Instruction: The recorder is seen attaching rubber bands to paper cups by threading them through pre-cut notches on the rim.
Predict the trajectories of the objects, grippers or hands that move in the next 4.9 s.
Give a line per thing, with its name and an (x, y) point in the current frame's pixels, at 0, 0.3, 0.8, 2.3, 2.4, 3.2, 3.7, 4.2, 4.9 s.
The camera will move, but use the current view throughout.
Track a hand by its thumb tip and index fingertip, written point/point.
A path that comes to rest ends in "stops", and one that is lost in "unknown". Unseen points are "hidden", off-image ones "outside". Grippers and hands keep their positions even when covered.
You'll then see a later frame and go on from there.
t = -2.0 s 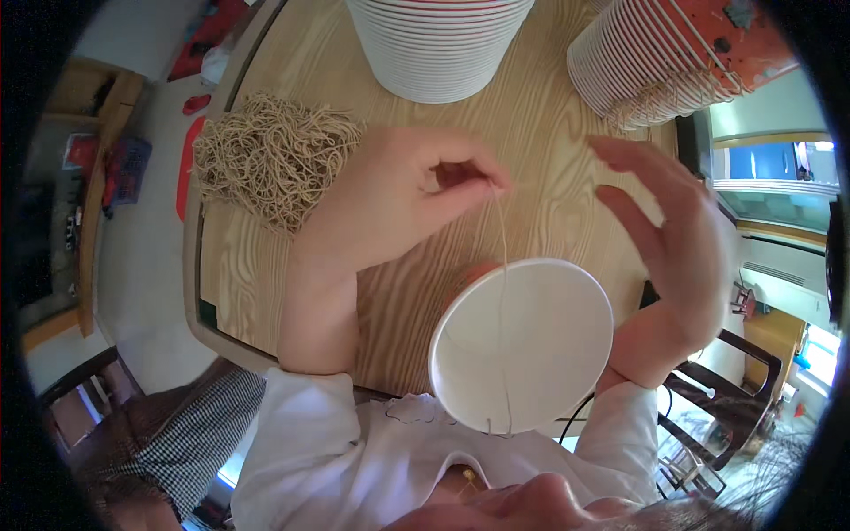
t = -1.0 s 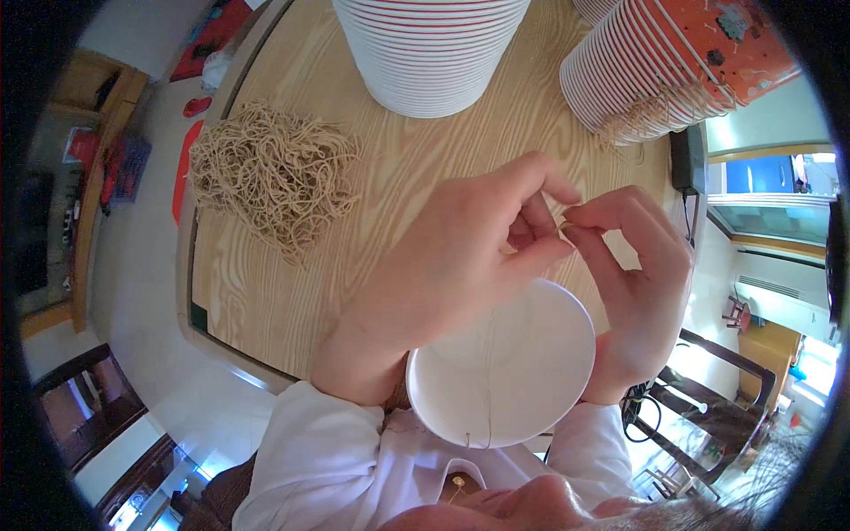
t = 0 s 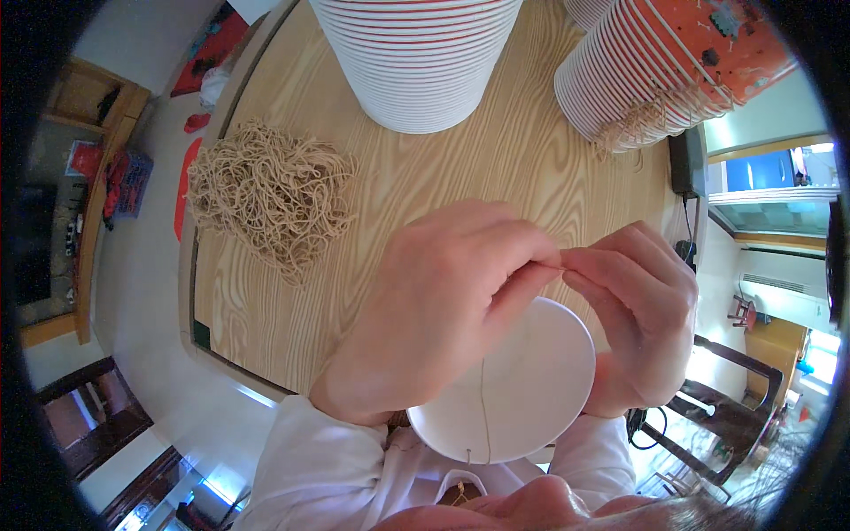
orange Halloween paper bucket: (509, 385) (509, 385) (465, 259) (466, 296) (466, 297) (463, 297) (463, 298) (477, 291) (453, 287)
tan string handle: (483, 385) (478, 378) hidden (440, 326) (441, 327) (452, 306) (442, 333) (445, 335) (449, 295)
left hand: (534, 273)/(542, 259) (506, 258)/(507, 246) (499, 223)/(493, 209) (483, 213)/(489, 201) (481, 213)/(488, 202) (493, 208)/(497, 195) (477, 225)/(471, 208) (464, 226)/(467, 206) (486, 224)/(475, 206)
right hand: (567, 283)/(577, 266) (565, 312)/(579, 291) (572, 218)/(579, 209) (558, 214)/(565, 199) (558, 213)/(566, 198) (539, 197)/(531, 181) (536, 207)/(527, 198) (544, 194)/(544, 186) (529, 198)/(531, 193)

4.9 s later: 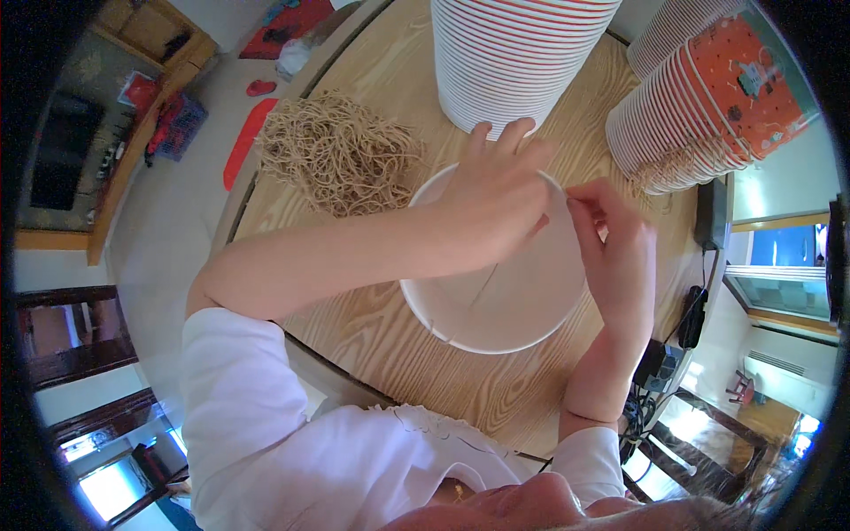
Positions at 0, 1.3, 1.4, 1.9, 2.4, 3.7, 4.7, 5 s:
orange Halloween paper bucket: (495, 269) (496, 343) (500, 343) (504, 344) (496, 335) (457, 352) (494, 341) (491, 336)
tan string handle: (491, 275) (502, 318) (506, 317) (519, 322) (516, 314) (445, 322) (497, 320) (492, 319)
left hand: (535, 222)/(528, 206) (499, 239)/(498, 235) (497, 239)/(495, 240) (512, 253)/(529, 259) (514, 254)/(533, 255) (470, 257)/(478, 251) (505, 242)/(506, 250) (500, 232)/(494, 241)
right hand: (575, 204)/(577, 200) (541, 228)/(541, 220) (543, 231)/(543, 223) (546, 234)/(542, 223) (549, 231)/(552, 224) (502, 237)/(508, 233) (529, 239)/(530, 228) (528, 239)/(528, 228)

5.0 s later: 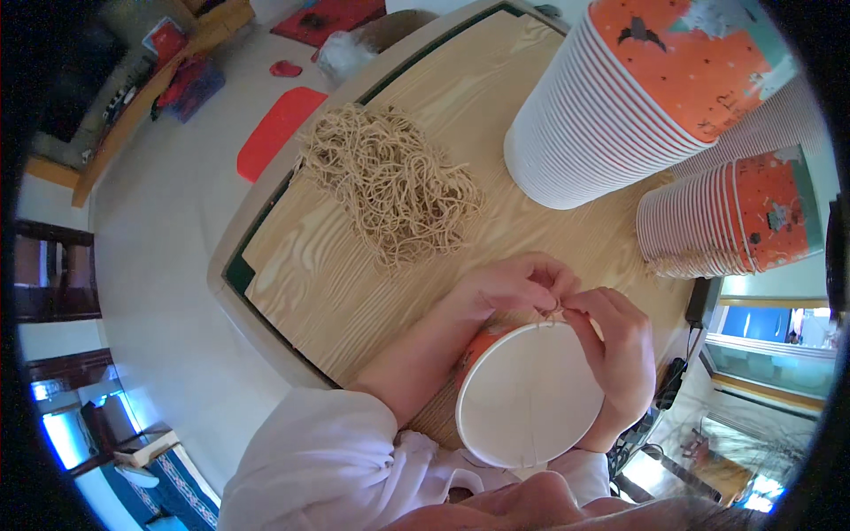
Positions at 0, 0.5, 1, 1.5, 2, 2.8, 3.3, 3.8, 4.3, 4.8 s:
tan string handle: (531, 378) (548, 377) (550, 374) (549, 378) (549, 379) (548, 378) (547, 375) (548, 373) stops
left hand: (553, 305)/(540, 308) (569, 291)/(557, 295) (549, 288)/(567, 287) (559, 293)/(590, 297) (557, 298)/(577, 303) (561, 305)/(565, 300) (558, 298)/(561, 294) (553, 275)/(549, 276) (545, 266)/(547, 266) (549, 254)/(553, 256)
right hand: (574, 314)/(577, 305) (572, 316)/(580, 310) (575, 304)/(580, 295) (573, 308)/(578, 296) (581, 318)/(589, 312) (582, 310)/(591, 292) (578, 302)/(581, 291) (583, 307)/(585, 294) (574, 321)/(569, 302) (560, 330)/(559, 292)

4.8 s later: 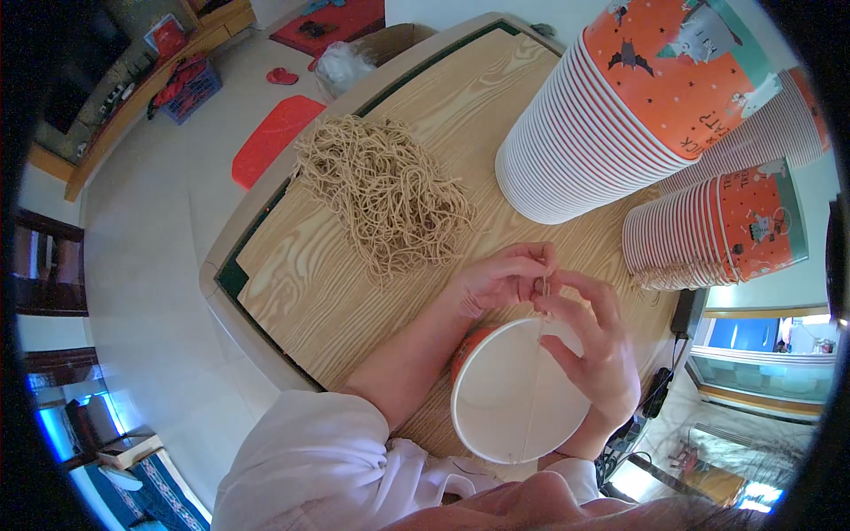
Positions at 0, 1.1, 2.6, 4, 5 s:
tan string handle: (537, 376) (550, 380) (542, 379) (538, 376) (564, 373)
left hand: (539, 267)/(544, 269) (558, 322)/(557, 312) (554, 315)/(563, 311) (552, 314)/(552, 312) (555, 306)/(559, 299)
right hand: (549, 339)/(549, 303) (581, 309)/(579, 302) (587, 303)/(588, 294) (572, 317)/(581, 308) (591, 310)/(592, 295)

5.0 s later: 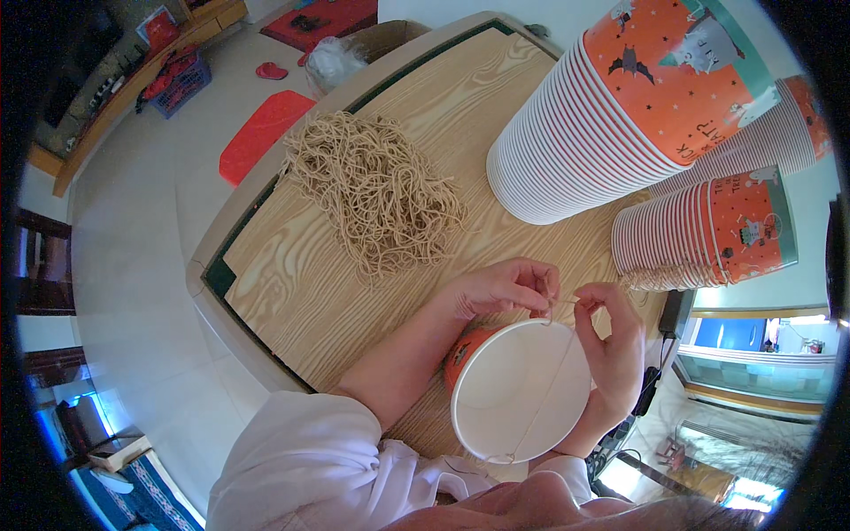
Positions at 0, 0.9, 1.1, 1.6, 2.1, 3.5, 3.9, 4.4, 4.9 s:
tan string handle: (555, 373) (553, 375) (551, 375) (552, 377) (554, 378) (551, 377) (551, 380) (557, 381) (531, 405)
left hand: (545, 307)/(549, 300) (558, 308)/(557, 312) (551, 330)/(558, 319) (550, 320)/(555, 315) (550, 301)/(551, 305) (545, 328)/(541, 325) (555, 309)/(557, 313) (536, 339)/(529, 333) (501, 355)/(510, 326)
right hand: (582, 311)/(583, 296) (565, 310)/(571, 300) (570, 311)/(572, 302) (574, 311)/(574, 301) (573, 310)/(574, 301) (576, 307)/(580, 301) (567, 312)/(572, 302) (576, 320)/(581, 314) (583, 339)/(589, 325)

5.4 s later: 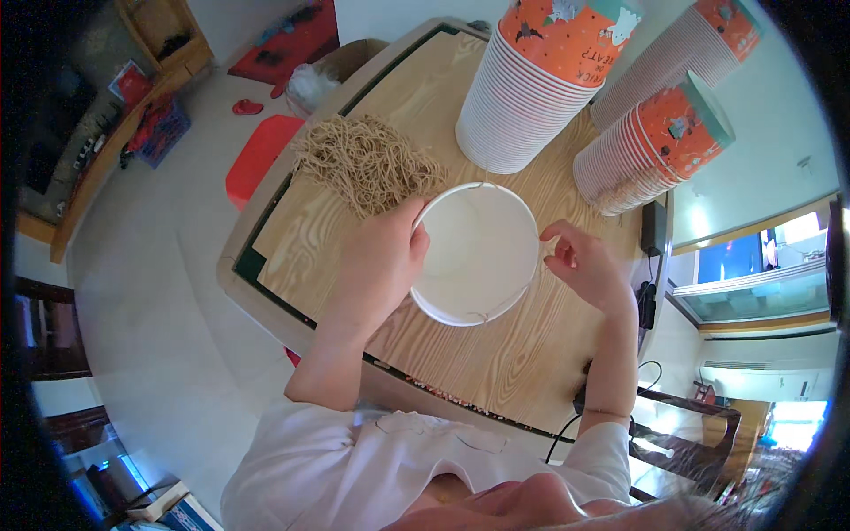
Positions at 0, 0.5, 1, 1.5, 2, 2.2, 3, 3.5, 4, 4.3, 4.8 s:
orange Halloween paper bucket: (473, 254) (518, 202) (762, 118) (718, 109) (690, 124) (688, 128) (680, 113) stops
orange Halloween paper bucket: (566, 33) (566, 33) (566, 33) (566, 33) (566, 33) (566, 33) (567, 35) (627, 22) (664, 6) (540, 191) (535, 261)
left hand: (422, 229)/(421, 219) (464, 253)/(474, 198) (719, 141)/(706, 57) (683, 123)/(677, 69) (651, 146)/(652, 97) (644, 163)/(655, 120) (516, 22)/(504, 13) (569, 10)/outside outside (502, 157)/(500, 136) (449, 179)/(447, 178)
right hand: (552, 260)/(550, 240) (589, 245)/(576, 214) (774, 186)/(787, 164) (726, 152)/(743, 137) (694, 170)/(713, 154) (695, 184)/(716, 167) (599, 86)/(613, 60) (638, 48)/(666, 19) (748, 74)/(759, 61) (618, 163)/(624, 122) (569, 237)/(567, 213)

